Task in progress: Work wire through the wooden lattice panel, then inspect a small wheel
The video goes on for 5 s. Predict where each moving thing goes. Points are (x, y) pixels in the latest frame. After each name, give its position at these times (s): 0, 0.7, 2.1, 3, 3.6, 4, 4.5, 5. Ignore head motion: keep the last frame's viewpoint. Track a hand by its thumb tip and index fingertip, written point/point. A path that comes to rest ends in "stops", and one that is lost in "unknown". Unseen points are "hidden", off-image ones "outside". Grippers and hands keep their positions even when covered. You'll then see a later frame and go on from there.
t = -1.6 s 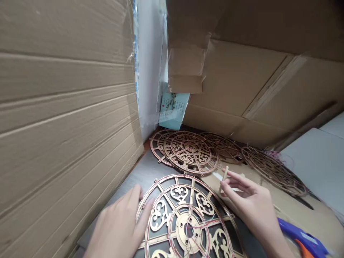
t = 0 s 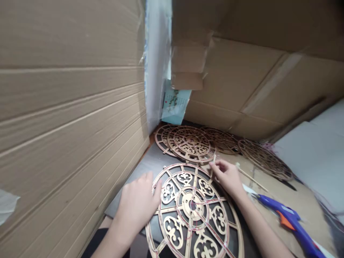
small wooden stick: (213, 167) (209, 167) (208, 162) (209, 161) (209, 161) (212, 158) (214, 160) (214, 162)
left hand: (158, 181)/(151, 189) (167, 145)/(161, 152) (186, 140)/(183, 148) stops
right hand: (209, 164)/(211, 170) (206, 165)/(209, 170) (206, 163)/(210, 170) (208, 164)/(209, 171) (207, 163)/(210, 171) (209, 159)/(210, 166) (207, 159)/(207, 165) (212, 157)/(215, 168)

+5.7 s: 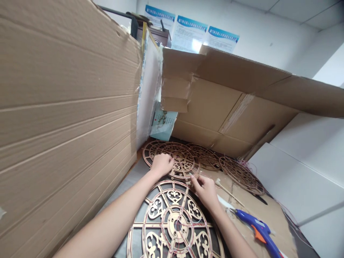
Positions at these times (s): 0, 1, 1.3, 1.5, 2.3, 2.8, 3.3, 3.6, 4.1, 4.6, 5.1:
small wooden stick: (196, 178) (197, 177) (197, 177) (199, 180) (192, 189) (186, 196) stops
right hand: (191, 176)/(193, 187) (193, 174)/(193, 185) (191, 175)/(192, 186) (197, 171)/(192, 183) (181, 219)/(179, 217) (182, 194)/(182, 206) (203, 191)/(211, 205) (199, 201)/(209, 210) (193, 202)/(204, 210) (193, 206)/(203, 213) (193, 206)/(204, 216)

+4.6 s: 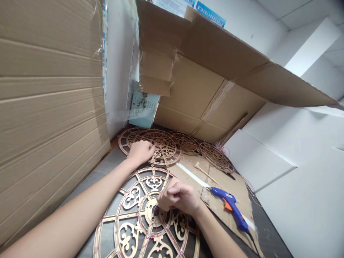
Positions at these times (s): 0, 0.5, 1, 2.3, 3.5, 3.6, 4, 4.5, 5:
right hand: (169, 193)/(181, 198) (170, 193)/(181, 201) (169, 194)/(182, 199) (173, 191)/(183, 198) (177, 197)/(186, 202) (172, 204)/(182, 206) (171, 204)/(181, 206) (170, 210)/(181, 208) (167, 211)/(179, 213)

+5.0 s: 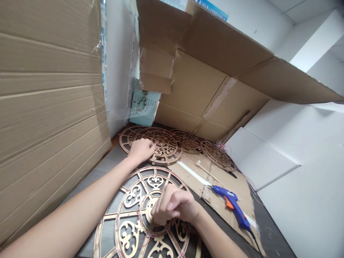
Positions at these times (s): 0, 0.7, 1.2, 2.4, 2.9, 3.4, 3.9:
small wooden stick: (166, 183) (165, 184) (166, 184) (166, 182) (166, 194) (162, 197) hidden
right hand: (168, 209)/(180, 211) (169, 204)/(179, 203) (169, 201)/(179, 202) (170, 194)/(180, 202) (161, 190)/(157, 200) (153, 185)/(156, 196) (184, 156)/(188, 169)

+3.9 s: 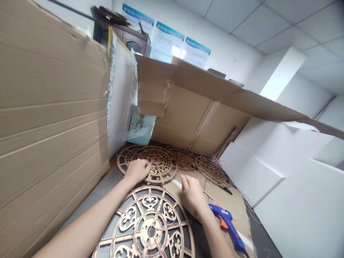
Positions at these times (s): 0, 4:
round wooden lattice panel with red wire: (151, 231) (156, 174)
left hand: (151, 163)/(147, 171) (150, 173)/(158, 166)
right hand: (179, 175)/(183, 188) (163, 170)/(159, 171)

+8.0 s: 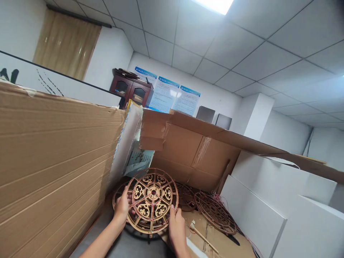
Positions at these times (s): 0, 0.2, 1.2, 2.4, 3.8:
round wooden lattice panel with red wire: (152, 199) (152, 200) (152, 201) (154, 198) (163, 190)
right hand: (174, 206)/(171, 212) (174, 207)/(171, 212) (173, 207)/(171, 212) (175, 206)/(173, 211) (187, 202)/(184, 206)

